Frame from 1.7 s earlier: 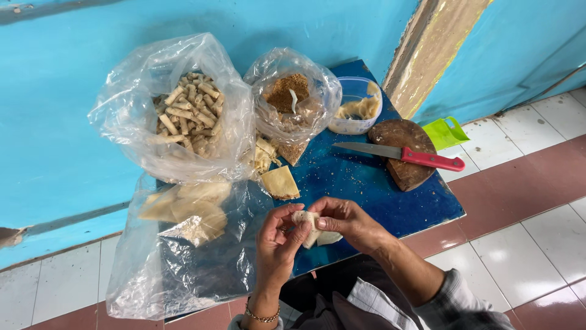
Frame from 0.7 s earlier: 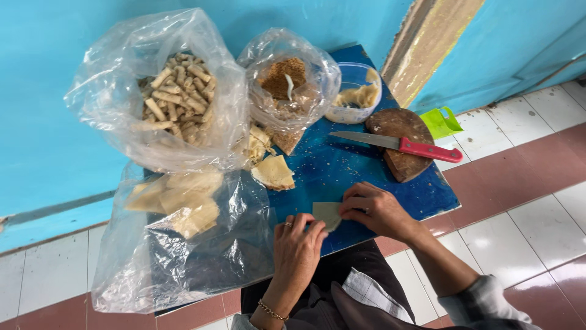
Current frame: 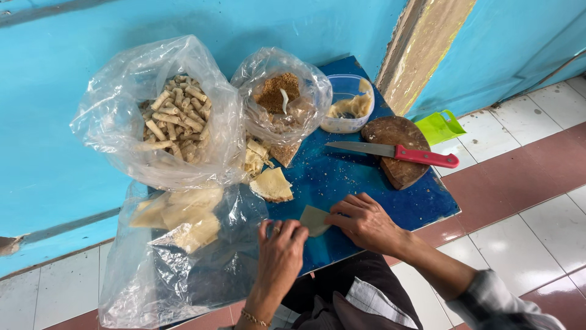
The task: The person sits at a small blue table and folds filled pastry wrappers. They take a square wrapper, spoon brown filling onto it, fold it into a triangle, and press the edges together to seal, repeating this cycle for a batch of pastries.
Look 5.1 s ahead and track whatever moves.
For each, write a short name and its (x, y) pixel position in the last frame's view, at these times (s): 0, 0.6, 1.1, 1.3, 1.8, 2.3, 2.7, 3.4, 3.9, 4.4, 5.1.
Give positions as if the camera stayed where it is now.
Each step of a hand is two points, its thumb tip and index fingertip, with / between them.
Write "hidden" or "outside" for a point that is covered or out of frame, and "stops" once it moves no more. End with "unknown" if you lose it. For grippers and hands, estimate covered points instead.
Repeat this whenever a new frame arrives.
small translucent plastic spoon: (285, 101) (288, 101) (290, 102) (291, 102) (314, 137) (324, 218) (317, 221) (320, 220) (327, 223) (307, 118) (282, 111)
left hand: (304, 233)/(306, 231) (312, 231)/(306, 229) (319, 229)/(313, 229) (315, 229)/(308, 223) (306, 234)/(304, 230) (309, 235)/(299, 216) (310, 232)/(303, 218) (313, 234)/(306, 223) (325, 239)/(316, 228) (309, 241)/(301, 235) (308, 243)/(301, 241)
right hand: (339, 226)/(329, 221) (291, 96)/(291, 92) (284, 102)/(293, 104) (300, 94)/(302, 95) (328, 131)/(324, 139) (338, 217)/(333, 209) (340, 224)/(324, 216) (343, 225)/(330, 216) (354, 228)/(342, 219) (332, 120)/(331, 117) (357, 139)/(359, 112)

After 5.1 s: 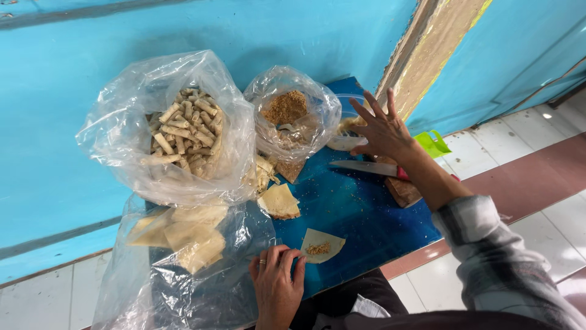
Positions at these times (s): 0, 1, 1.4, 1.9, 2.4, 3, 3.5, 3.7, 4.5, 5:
thin pale pastry wrapper: (321, 246) (321, 246) (321, 246) (321, 246) (319, 244) (321, 244) (318, 243) (314, 243) (309, 242) (311, 237)
left hand: (305, 259)/(298, 257) (303, 257)/(297, 254) (305, 258)/(299, 255) (301, 256)/(292, 254) (303, 252)/(298, 254) (312, 261)/(309, 251) (315, 263)/(309, 252) (314, 261)/(310, 250) (304, 245)/(301, 241) (309, 252)/(306, 247)
right hand: (351, 155)/(353, 130) (332, 233)/(305, 232) (339, 231)/(316, 233) (345, 232)/(337, 223) (334, 245)/(333, 231) (330, 246)/(338, 226) (327, 247)/(332, 228) (326, 255)/(326, 240) (312, 245)/(315, 239) (313, 248)/(312, 242)

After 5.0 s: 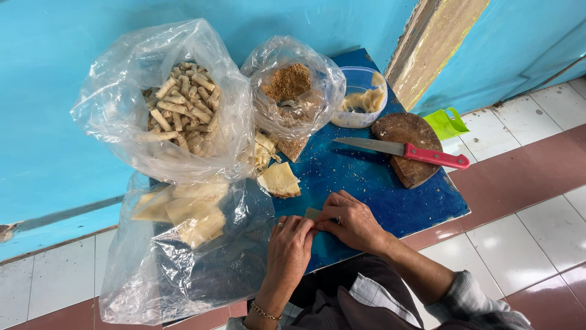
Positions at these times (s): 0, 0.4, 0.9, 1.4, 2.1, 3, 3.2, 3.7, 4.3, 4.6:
thin perforated pastry wrapper: (279, 179) (279, 179) (279, 179) (279, 179) (279, 179) (279, 179) (279, 171) (312, 158) (328, 222) (328, 222)
left hand: (315, 231)/(312, 226) (310, 221)/(307, 218) (311, 224)/(311, 217) (307, 225)/(309, 217) (301, 213)/(300, 200) (293, 208)/(298, 196) (282, 202)/(288, 196) (274, 201)/(279, 198) (308, 236)/(314, 223) (307, 236)/(312, 225)
right hand: (318, 228)/(318, 222) (319, 227)/(317, 220) (317, 221)/(321, 213) (318, 221)/(316, 214) (318, 226)/(312, 203) (284, 134)/(287, 128) (288, 186)/(287, 176) (318, 150)/(315, 149) (358, 167)/(359, 141) (350, 130)/(353, 105)

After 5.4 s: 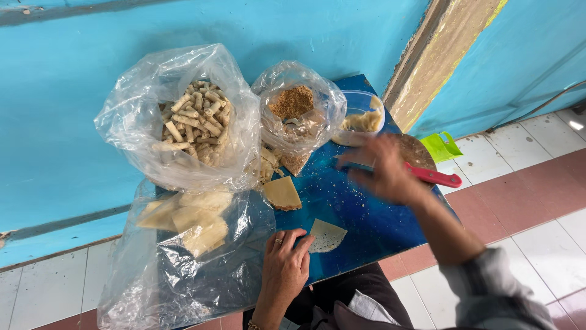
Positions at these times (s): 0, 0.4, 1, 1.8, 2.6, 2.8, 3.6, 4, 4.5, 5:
small translucent plastic spoon: (292, 121) (292, 121) (292, 121) (295, 118) (315, 117) (330, 154) (341, 222) (341, 223) (343, 217) (302, 111)
left hand: (306, 248)/(310, 237) (306, 250)/(309, 238) (308, 250)/(312, 237) (310, 255)/(316, 241) (310, 247)/(315, 236) (306, 241)/(311, 233) (313, 252)/(317, 237) (316, 256)/(322, 239) (309, 257)/(312, 244) (311, 253)/(311, 239)
right hand: (352, 178)/(342, 164) (346, 231)/(319, 224) (356, 224)/(328, 222) (308, 120)/(300, 117) (341, 116)/(334, 114) (360, 149)/(352, 148) (357, 214)/(350, 211) (357, 216)/(350, 213) (362, 208)/(356, 204) (312, 111)/(306, 103)

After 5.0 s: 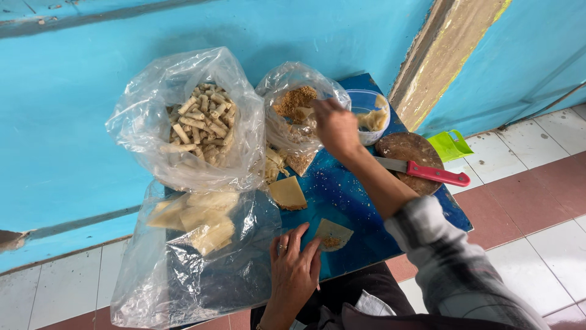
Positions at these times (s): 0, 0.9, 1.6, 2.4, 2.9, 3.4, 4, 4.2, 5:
thin perforated pastry wrapper: (332, 236) (334, 234) (328, 235) (323, 229) stops
left hand: (318, 253)/(317, 239) (322, 248)/(318, 244) (327, 256)/(324, 245) (318, 242)/(317, 237) (322, 242)/(318, 241) (322, 242)/(320, 238) (321, 246)/(317, 237) (317, 241)/(316, 235) (315, 238)/(314, 232)
right hand: (317, 112)/(311, 103) (342, 241)/(348, 228) (340, 249)/(340, 236) (328, 244)/(325, 239) (330, 244)/(327, 236) (324, 237)/(327, 232) (324, 237)/(325, 232) (324, 243)/(324, 228) (323, 240)/(321, 227)

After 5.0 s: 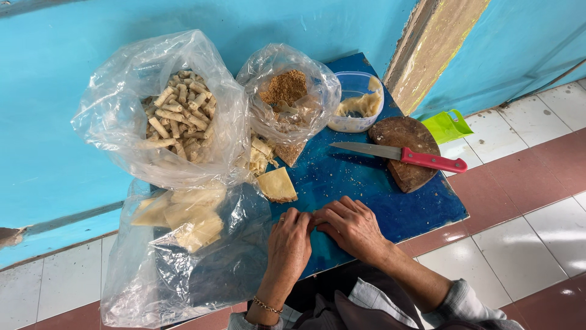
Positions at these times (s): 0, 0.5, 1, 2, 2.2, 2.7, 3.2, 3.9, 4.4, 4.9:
pale yellow pastry wrapper: (277, 184) (277, 184) (277, 184) (281, 176) (281, 175) (273, 176) (283, 176) (310, 211) (327, 225) (327, 225)
left hand: (310, 226)/(309, 219) (304, 219)/(306, 207) (310, 210)/(310, 198) (280, 203)/(283, 195) (281, 202)/(284, 192) (271, 204)/(269, 188) (294, 207)/(287, 185) (282, 203)/(285, 188) (312, 244)/(312, 226) (312, 250)/(315, 231)
right hand: (318, 228)/(316, 215) (324, 235)/(316, 212) (311, 158)/(307, 144) (289, 181)/(291, 177) (289, 178)/(290, 174) (281, 184)/(284, 179) (288, 168)/(288, 164) (332, 213)/(323, 211) (355, 192)/(347, 182) (367, 105)/(348, 109)

